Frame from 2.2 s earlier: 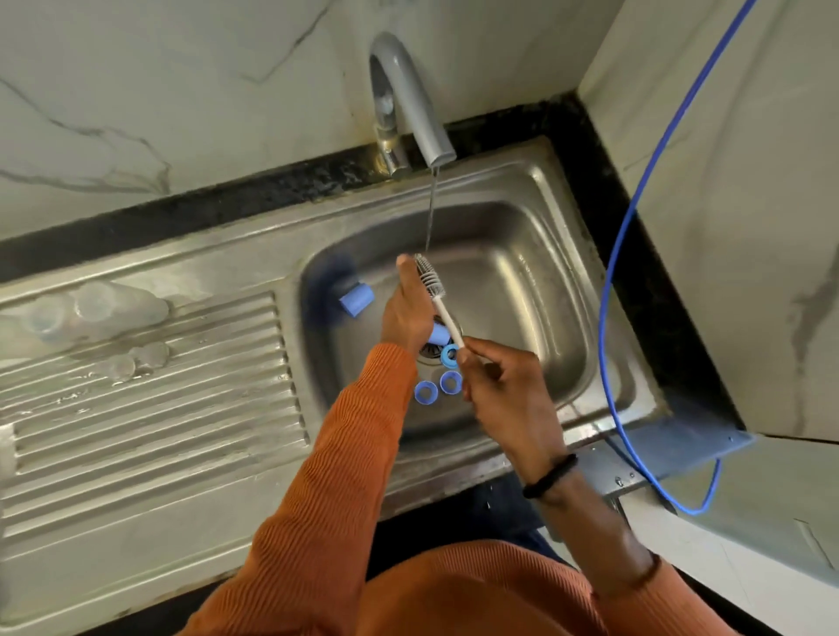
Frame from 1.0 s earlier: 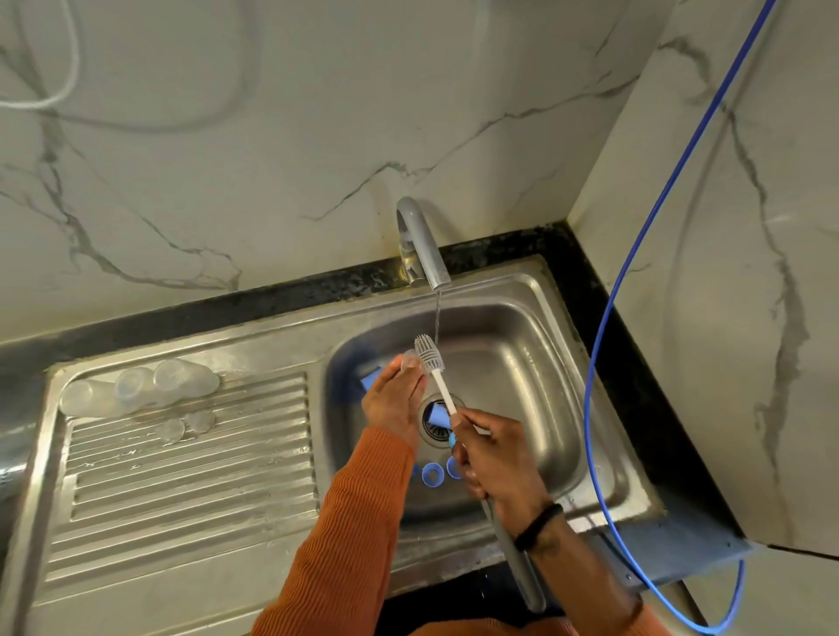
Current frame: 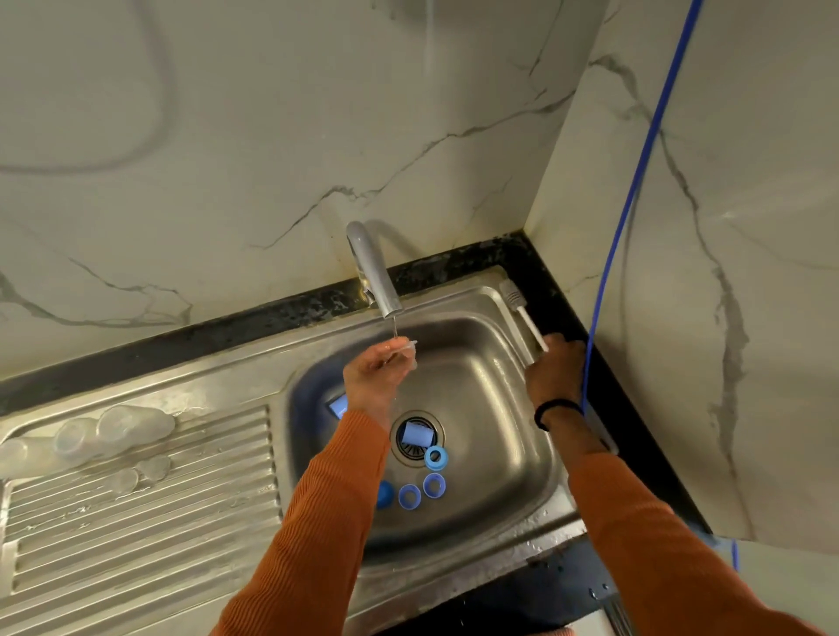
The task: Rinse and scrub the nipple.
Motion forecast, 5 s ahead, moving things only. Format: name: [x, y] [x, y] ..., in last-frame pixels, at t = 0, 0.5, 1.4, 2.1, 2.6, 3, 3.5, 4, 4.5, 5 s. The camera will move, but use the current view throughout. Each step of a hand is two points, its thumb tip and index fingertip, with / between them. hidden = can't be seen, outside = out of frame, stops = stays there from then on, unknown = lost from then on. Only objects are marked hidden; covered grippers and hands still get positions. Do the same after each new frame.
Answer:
white and grey bottle brush: [552, 361] [569, 355] stops
clear silicone nipple: [404, 350] [400, 343] [386, 360] [397, 357] [408, 389] [372, 431] [140, 516] [72, 503] stops
left hand: [409, 357]/[406, 344] [403, 355]/[379, 328] [375, 359]/[365, 336] [383, 367]/[384, 341] [368, 422]/[375, 403] [331, 467]/[332, 449] [100, 539]/[103, 525] [20, 537]/[21, 513] [7, 543]/outside [260, 478]/[258, 473]
right hand: [544, 370]/[544, 350] [552, 365]/[560, 331] [386, 359]/[383, 361] [389, 372]/[388, 355] [411, 408]/[409, 397] [367, 452]/[360, 440] [109, 526]/[114, 525] [51, 514]/[52, 495] [50, 507]/[55, 499] [320, 466]/[312, 474]

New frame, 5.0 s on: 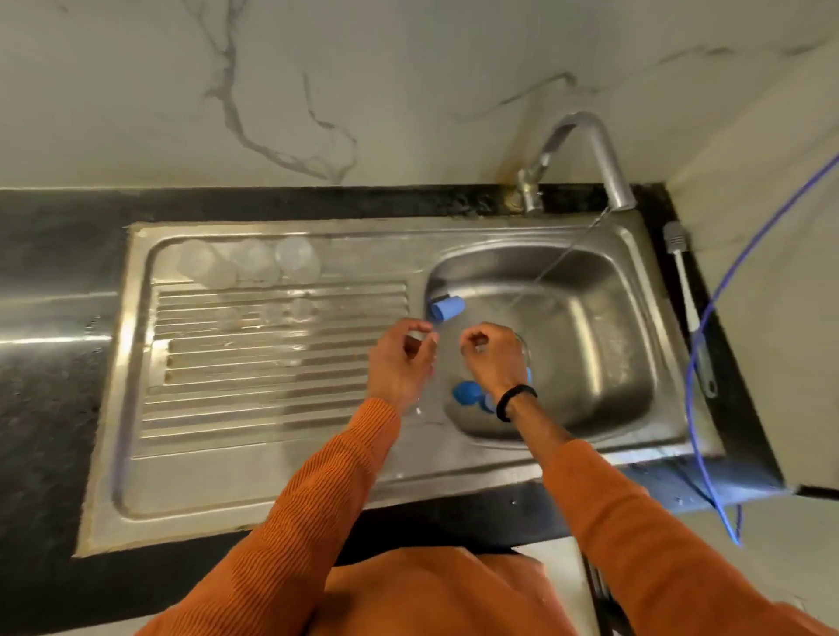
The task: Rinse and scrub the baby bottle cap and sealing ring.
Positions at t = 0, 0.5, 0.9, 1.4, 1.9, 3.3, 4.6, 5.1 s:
white and grey bottle brush: [691, 309] [691, 309] [691, 309] [691, 309] [691, 309] [639, 326] [650, 376] [661, 373]
sky-blue bottle screw ring: [528, 376] [523, 371] [527, 344] [559, 251] [551, 260] [537, 264] [561, 245] [570, 241]
left hand: [433, 336]/[430, 331] [515, 361]/[512, 355] [512, 333]/[506, 330] [561, 241]/[560, 238] [546, 258]/[546, 250] [563, 264]/[546, 251] [563, 240]/[569, 235] [575, 235]/[581, 241]
right hand: [469, 344]/[463, 349] [518, 374]/[529, 369] [529, 346]/[532, 337] [585, 234]/[556, 241] [560, 259]/[553, 251] [639, 309]/[637, 290] [638, 362]/[637, 325] [654, 362]/[655, 321]

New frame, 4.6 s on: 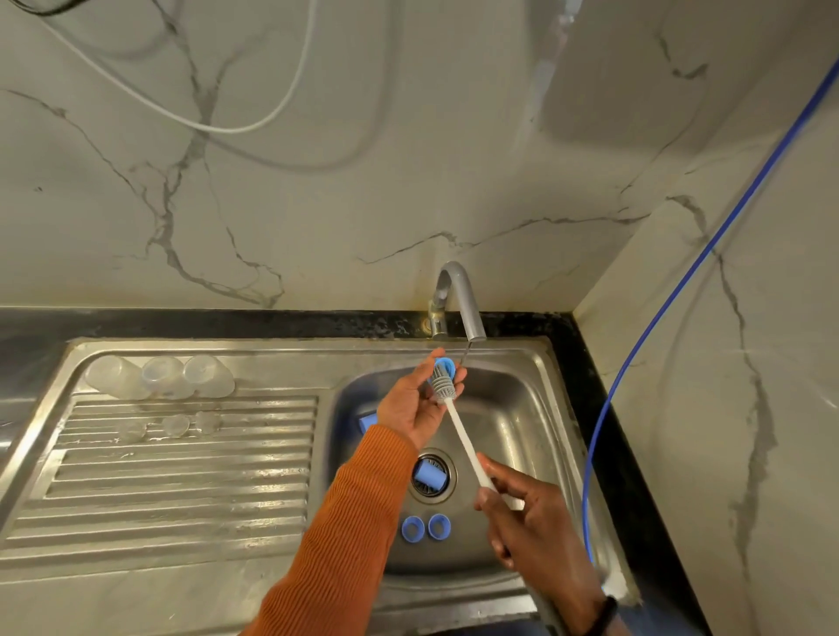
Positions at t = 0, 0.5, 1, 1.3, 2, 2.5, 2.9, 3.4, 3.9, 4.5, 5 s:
white and grey bottle brush: [496, 505] [503, 504] [527, 489] [529, 501] [504, 496] [522, 505] [524, 523] [484, 525] [482, 502] [478, 498] [504, 501]
sky-blue bottle screw ring: [444, 368] [448, 366] [450, 360] [428, 361] [435, 378] [454, 393] [451, 414] [442, 398] [442, 410] [439, 380] [456, 391]
left hand: [435, 365]/[446, 360] [438, 361]/[454, 366] [442, 355]/[451, 356] [431, 366]/[427, 355] [436, 375]/[443, 370] [460, 393]/[460, 387] [457, 423]/[462, 417] [430, 416]/[438, 417] [445, 410]/[451, 413] [434, 380]/[449, 382] [456, 393]/[452, 388]
right hand: [480, 489]/[475, 451] [491, 489]/[486, 447] [510, 480]/[503, 437] [516, 503]/[514, 457] [493, 482]/[491, 445] [507, 488]/[506, 451] [509, 500]/[503, 466] [471, 509]/[474, 475] [468, 478]/[459, 452] [467, 482]/[471, 442] [490, 474]/[493, 443]

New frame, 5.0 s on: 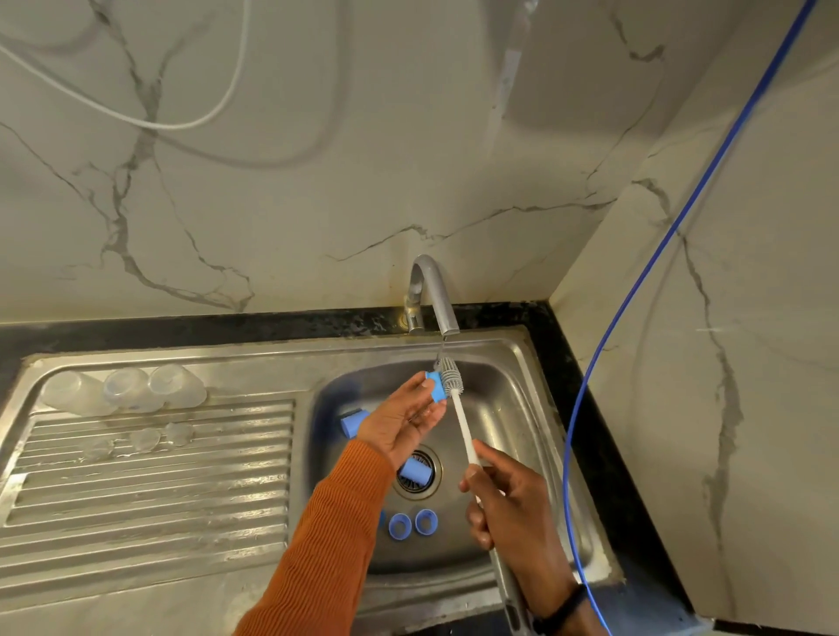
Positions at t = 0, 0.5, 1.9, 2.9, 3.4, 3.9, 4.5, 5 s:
white and grey bottle brush: [481, 493] [501, 480] [574, 420] stops
sky-blue bottle screw ring: [434, 386] [438, 368] [441, 369] [430, 371] [438, 360] [443, 345] [446, 406] [374, 440]
left hand: [433, 388]/[430, 383] [434, 368]/[437, 369] [452, 389]/[425, 340] [447, 373]/[434, 339] [445, 375]/[439, 351] [442, 364]/[437, 347] [444, 417]/[434, 395] [377, 449]/[364, 428]
right hand: [468, 467]/[469, 436] [489, 461]/[498, 434] [544, 429]/[553, 402] [428, 373]/[432, 382] [442, 341]/[430, 358] [441, 358]/[434, 345] [459, 392]/[447, 393] [370, 451]/[381, 439]

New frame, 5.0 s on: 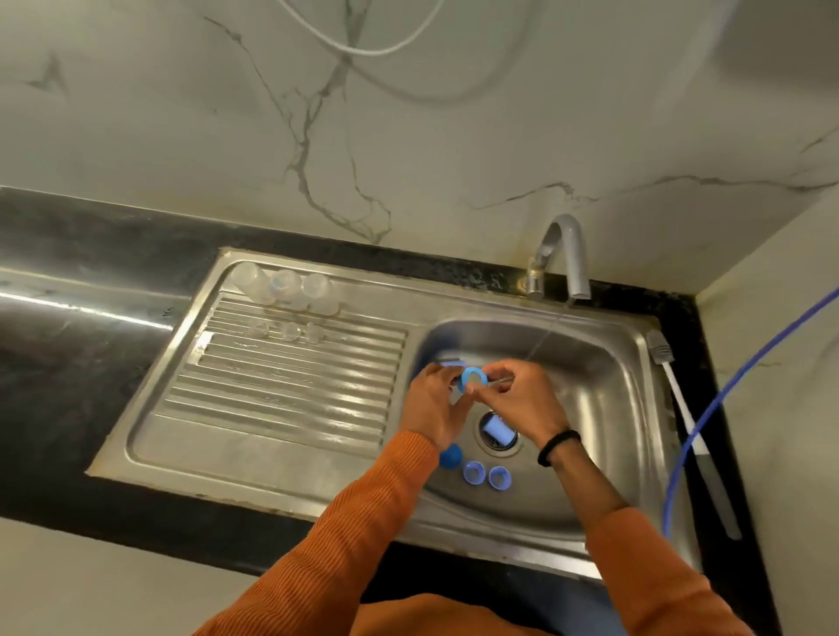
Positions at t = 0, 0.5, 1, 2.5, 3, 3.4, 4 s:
sky-blue bottle screw ring: [473, 380] [284, 358] [245, 363] stops
periwinkle bottle screw ring: [499, 477] [499, 477] [499, 477] [505, 455] [542, 336] [538, 339] [544, 333]
left hand: [474, 390]/[465, 369] [264, 371]/[270, 353] [225, 365]/[230, 353] [464, 428]/[462, 425] [532, 328]/[536, 327] [530, 334]/[536, 325] [540, 321]/[568, 326]
right hand: [469, 389]/[480, 382] [279, 367]/[287, 353] [257, 366]/[253, 349] [507, 460]/[511, 446] [535, 336]/[544, 323] [541, 332]/[545, 325] [639, 378]/[652, 367]

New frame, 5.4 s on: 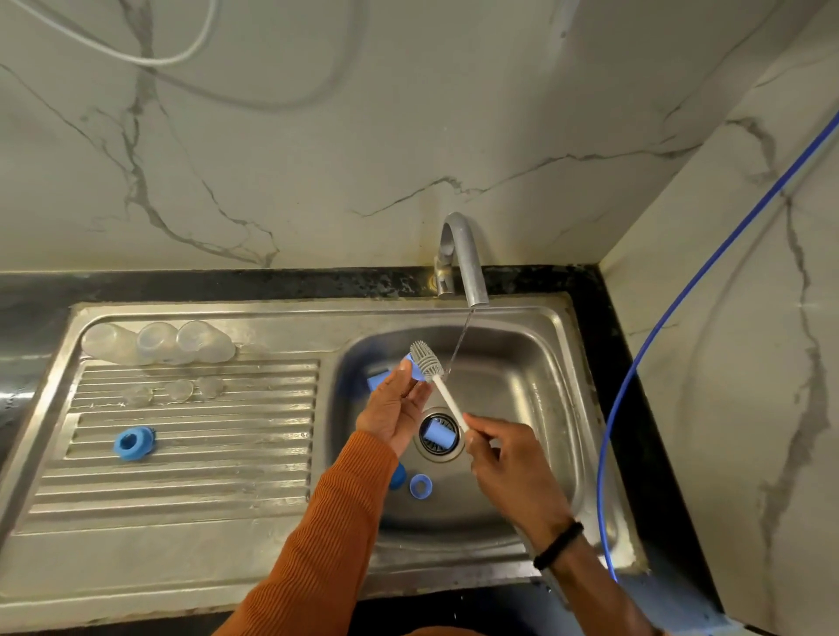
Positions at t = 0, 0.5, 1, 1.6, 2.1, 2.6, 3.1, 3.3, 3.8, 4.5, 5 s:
white and grey bottle brush: [490, 466] [489, 482] [485, 493] [448, 464] [464, 514] [472, 533] [488, 529] [472, 510] [492, 515] [489, 515] [563, 496]
periwinkle bottle screw ring: [417, 366] [419, 375] [441, 389] [420, 375] [430, 375] [426, 381] [440, 378] [441, 370] [442, 371] [453, 364] [458, 369]
left hand: [413, 367]/[422, 365] [415, 358]/[423, 363] [433, 377]/[441, 381] [414, 374]/[424, 377] [426, 377]/[426, 374] [425, 379]/[416, 390] [430, 380]/[440, 381] [432, 372]/[447, 373] [432, 376]/[441, 374] [441, 371]/[458, 370] [453, 372]/[464, 374]
right hand: [472, 434]/[456, 427] [473, 452]/[457, 436] [477, 460]/[466, 467] [452, 436]/[441, 452] [452, 468]/[435, 465] [462, 496]/[452, 480] [472, 486]/[459, 458] [465, 476]/[457, 448] [483, 474]/[467, 451] [485, 474]/[465, 447] [528, 469]/[526, 461]

